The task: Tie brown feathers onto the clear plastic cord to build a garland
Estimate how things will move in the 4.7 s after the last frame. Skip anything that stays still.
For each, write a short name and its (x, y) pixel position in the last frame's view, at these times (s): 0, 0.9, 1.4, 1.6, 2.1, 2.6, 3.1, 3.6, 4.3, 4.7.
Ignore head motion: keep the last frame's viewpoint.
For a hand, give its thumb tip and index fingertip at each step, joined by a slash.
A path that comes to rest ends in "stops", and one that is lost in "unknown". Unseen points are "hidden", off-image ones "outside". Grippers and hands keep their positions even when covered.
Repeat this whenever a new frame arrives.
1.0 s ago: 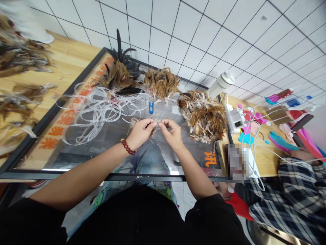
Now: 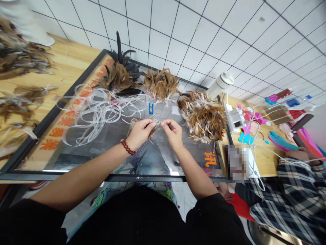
small bunch of brown feathers: (153, 130) (153, 130) (153, 130) (153, 130) (155, 133) (155, 135) (154, 135) (155, 133) (143, 126) (139, 122)
left hand: (158, 123)/(156, 128) (157, 124)/(155, 130) (157, 124)/(155, 131) (157, 124)/(155, 130) (161, 127)/(160, 132) (162, 129)/(161, 134) (162, 129)/(159, 135) (162, 124)/(162, 121) (149, 114)/(148, 120) (142, 110)/(142, 116)
right hand: (162, 123)/(162, 126) (159, 125)/(159, 123) (162, 123)/(161, 124) (164, 123)/(162, 125) (162, 125)/(161, 127) (163, 122)/(163, 125) (159, 127)/(158, 124) (165, 123)/(164, 125) (157, 119)/(154, 117) (158, 117)/(156, 118)

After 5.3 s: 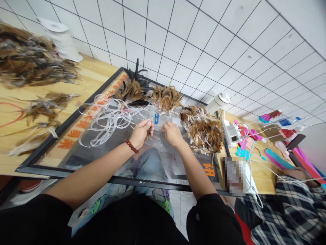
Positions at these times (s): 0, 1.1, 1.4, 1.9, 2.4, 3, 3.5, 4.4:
small bunch of brown feathers: (149, 131) (156, 138) (156, 139) (155, 141) (158, 141) (158, 139) (160, 145) (153, 136)
left hand: (154, 122)/(153, 126) (164, 132)/(162, 138) (163, 129)/(162, 133) (164, 132)/(161, 136) (166, 133)/(165, 137) (163, 134)/(161, 138) (168, 140)/(165, 147) (158, 129)/(158, 135)
right hand: (164, 130)/(162, 130) (170, 127)/(168, 130) (165, 130)/(164, 131) (166, 129)/(164, 124) (165, 131)/(164, 133) (164, 126)/(163, 129) (146, 122)/(146, 122) (167, 128)/(167, 126)

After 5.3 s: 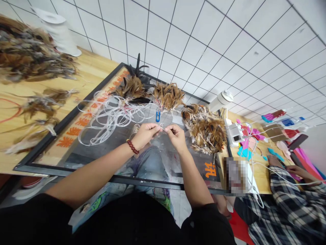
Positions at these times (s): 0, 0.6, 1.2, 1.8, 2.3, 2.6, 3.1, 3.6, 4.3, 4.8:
small bunch of brown feathers: (156, 133) (158, 136) (154, 135) (156, 140) (159, 135) (159, 135) (154, 139) (154, 137) (156, 130) (155, 132)
left hand: (163, 128)/(162, 132) (166, 131)/(165, 139) (162, 126)/(162, 127) (166, 133)/(164, 137) (163, 133)/(163, 140) (162, 131)/(163, 137) (162, 130)/(163, 132) (162, 129)/(161, 130) stops

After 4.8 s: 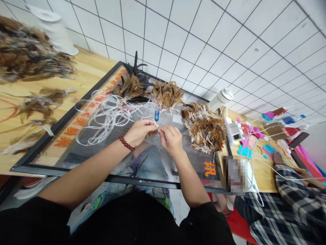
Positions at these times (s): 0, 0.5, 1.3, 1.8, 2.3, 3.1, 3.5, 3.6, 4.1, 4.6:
small bunch of brown feathers: (153, 131) (155, 129) (154, 130) (155, 132) (152, 124) (157, 126) (162, 128) (163, 124) (159, 126) (160, 125)
left hand: (161, 127)/(159, 129) (162, 128)/(160, 129) (163, 129)/(160, 128) (162, 126)/(159, 126) (160, 125)/(156, 114) (159, 124)/(159, 130) (156, 121)/(153, 125) (157, 121)/(154, 125) (161, 122)/(157, 128) (160, 124)/(158, 129)
right hand: (160, 133)/(157, 131) (165, 126)/(163, 127) (162, 127)/(162, 131) (165, 126)/(164, 128) (163, 127)/(164, 128) (161, 126)/(162, 127) (162, 126)/(160, 128) (164, 126)/(162, 127) stops

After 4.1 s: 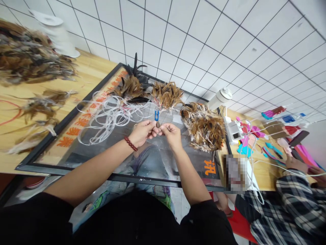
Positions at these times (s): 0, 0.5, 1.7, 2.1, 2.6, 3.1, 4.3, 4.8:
small bunch of brown feathers: (158, 126) (160, 124) (164, 125) (163, 123) (156, 133) (159, 130) (154, 128) (156, 131)
right hand: (161, 126)/(161, 128) (162, 126)/(162, 127) (166, 128)/(165, 129) (168, 123)/(168, 125) (159, 125)/(161, 128) (165, 123)/(167, 126) (171, 122)/(170, 125) (165, 127)/(161, 124)

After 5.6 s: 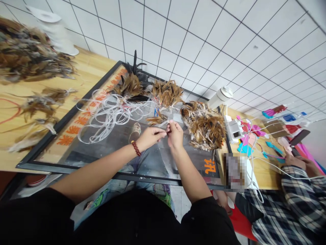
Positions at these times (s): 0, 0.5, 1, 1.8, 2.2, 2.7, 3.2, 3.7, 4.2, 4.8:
small bunch of brown feathers: (157, 120) (149, 119) (149, 117) (149, 117) (149, 119) (154, 127) (152, 134) (151, 135) (152, 135) (151, 139)
left hand: (167, 134)/(167, 136) (162, 124)/(157, 125) (161, 123)/(156, 124) (161, 123)/(157, 126) (160, 124)/(155, 124) (158, 130)/(164, 127) (166, 129)/(161, 130) (163, 125)/(160, 131) (164, 127)/(160, 131) (165, 132)/(161, 137)
right hand: (171, 120)/(170, 125) (163, 123)/(161, 125) (164, 124)/(163, 124) (161, 125)/(161, 124) (160, 125)/(158, 126) (162, 126)/(159, 128) (163, 127)/(157, 120) (163, 128)/(157, 119) (162, 129)/(158, 118) (163, 128)/(156, 124)

